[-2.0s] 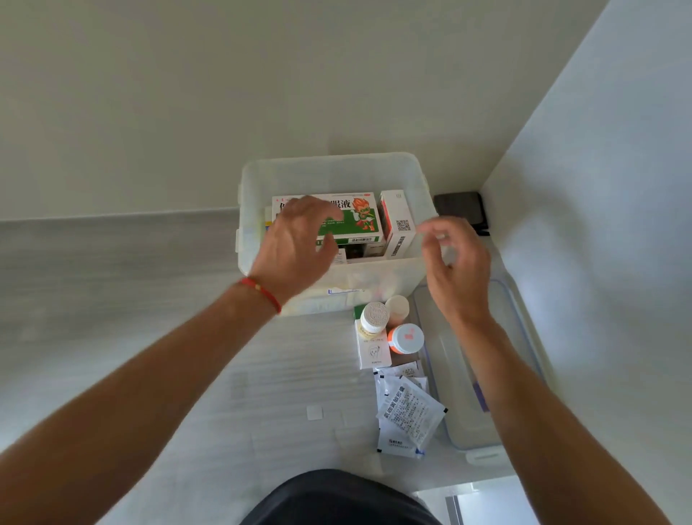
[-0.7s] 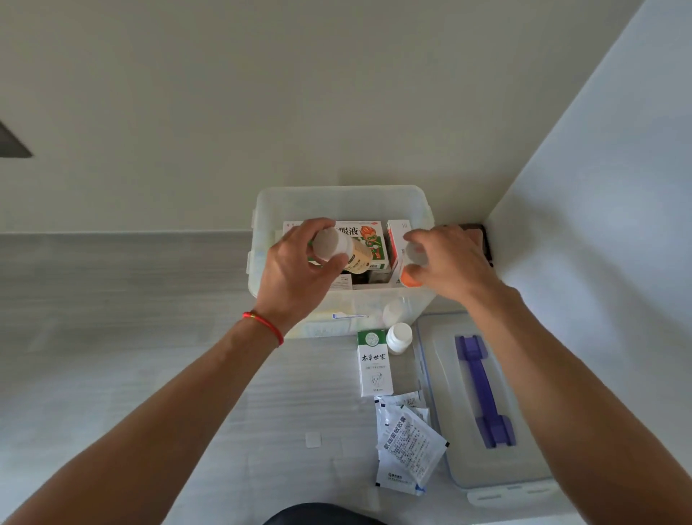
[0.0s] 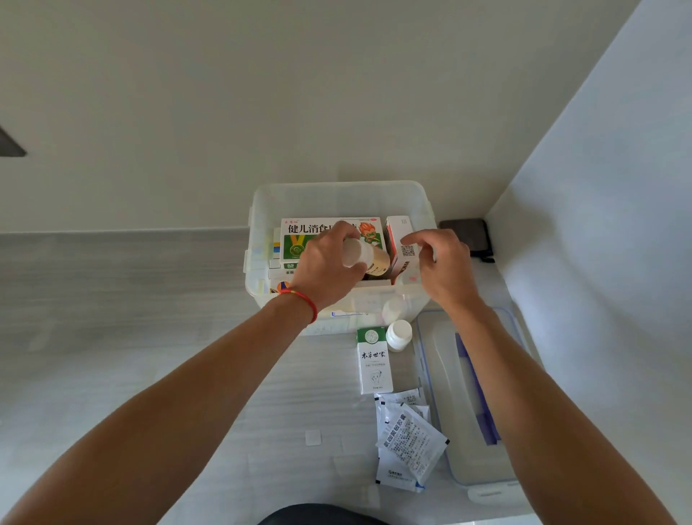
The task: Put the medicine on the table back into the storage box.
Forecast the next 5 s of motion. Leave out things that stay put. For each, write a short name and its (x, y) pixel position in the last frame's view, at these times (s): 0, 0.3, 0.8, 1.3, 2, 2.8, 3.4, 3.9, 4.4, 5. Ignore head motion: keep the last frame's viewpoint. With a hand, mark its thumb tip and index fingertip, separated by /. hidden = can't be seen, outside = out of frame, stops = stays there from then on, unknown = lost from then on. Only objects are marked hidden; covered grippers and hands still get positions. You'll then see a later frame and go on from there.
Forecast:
white pill bottle with yellow label: (367, 257) (377, 270) stops
plain white pill bottle: (399, 334) (399, 334) (399, 334) (399, 334) (407, 333) (369, 276) hidden hidden hidden hidden
small white and green medicine box: (374, 360) (374, 360) (374, 360) (374, 360) (374, 360) (374, 360) (374, 360) (360, 357) (340, 240) (281, 236)
left hand: (361, 264)/(358, 237) (357, 268)/(367, 242) (359, 267)/(360, 250) (354, 282)/(358, 258) (312, 282)/(329, 267) (325, 267)/(317, 275) (338, 277)/(336, 269) (304, 258)/(314, 257) (269, 249)/(266, 236) (274, 254)/(257, 225)
right hand: (431, 252)/(405, 243) (432, 253)/(404, 245) (425, 249)/(402, 248) (424, 250)/(402, 246) (412, 323)/(422, 321) (382, 260)/(379, 257) (386, 277)/(383, 288) (356, 370)/(376, 349) (334, 244)/(354, 233) (331, 251)/(319, 249)

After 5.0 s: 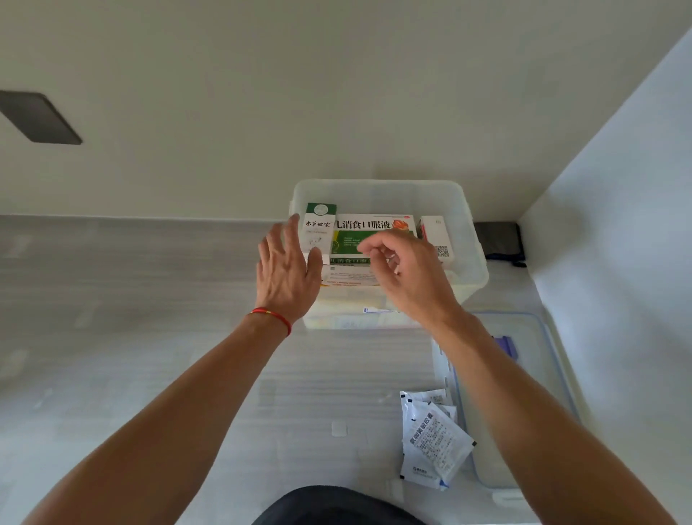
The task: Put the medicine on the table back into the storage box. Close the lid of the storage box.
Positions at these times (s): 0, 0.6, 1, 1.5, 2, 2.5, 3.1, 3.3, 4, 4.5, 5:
bunch of white medicine sachets: (434, 438) (422, 444) (414, 426) (412, 330) (383, 218) (379, 240) (379, 240) (379, 240) hidden hidden hidden
clear lid with purple handle: (510, 395) (510, 395) (510, 395) (510, 395) (510, 395) (510, 395) (521, 399) (534, 405) (504, 261) (380, 229) (382, 230)
left hand: (314, 248)/(297, 219) (383, 433)/(390, 389) (377, 437)/(380, 406) (436, 349)/(409, 306) (374, 222)/(348, 195) (386, 272)/(397, 261) (400, 347)/(415, 337) (399, 349)/(412, 336) (387, 203)/(384, 191) (283, 210)/(262, 199) (286, 210)/(280, 192)
right hand: (373, 248)/(361, 245) (425, 479)/(406, 382) (415, 439)/(415, 393) (385, 391)/(418, 290) (375, 225)/(411, 196) (516, 302)/(515, 287) (519, 397)/(528, 394) (547, 408)/(548, 401) (544, 268)/(529, 236) (407, 211)/(392, 195) (472, 215)/(470, 218)

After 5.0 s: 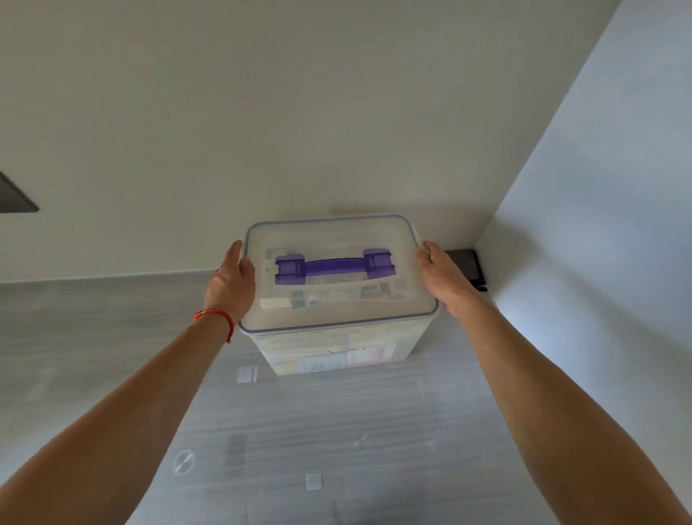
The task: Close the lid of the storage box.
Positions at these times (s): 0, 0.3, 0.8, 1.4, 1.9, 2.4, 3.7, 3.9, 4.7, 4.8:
left hand: (243, 259)/(238, 242) (244, 260)/(236, 240) (245, 265)/(244, 243) (235, 269)/(247, 278) (247, 273)/(246, 242) (294, 215)/(289, 233) (329, 335)/(317, 280) (319, 345)/(318, 284) (308, 343)/(312, 291) (310, 342)/(312, 291)
right hand: (420, 249)/(422, 251) (424, 249)/(421, 260) (425, 249)/(419, 258) (430, 250)/(422, 270) (420, 257)/(418, 233) (357, 220)/(366, 228) (398, 337)/(396, 276) (397, 330)/(401, 278) (357, 342)/(369, 287) (348, 335)/(358, 287)

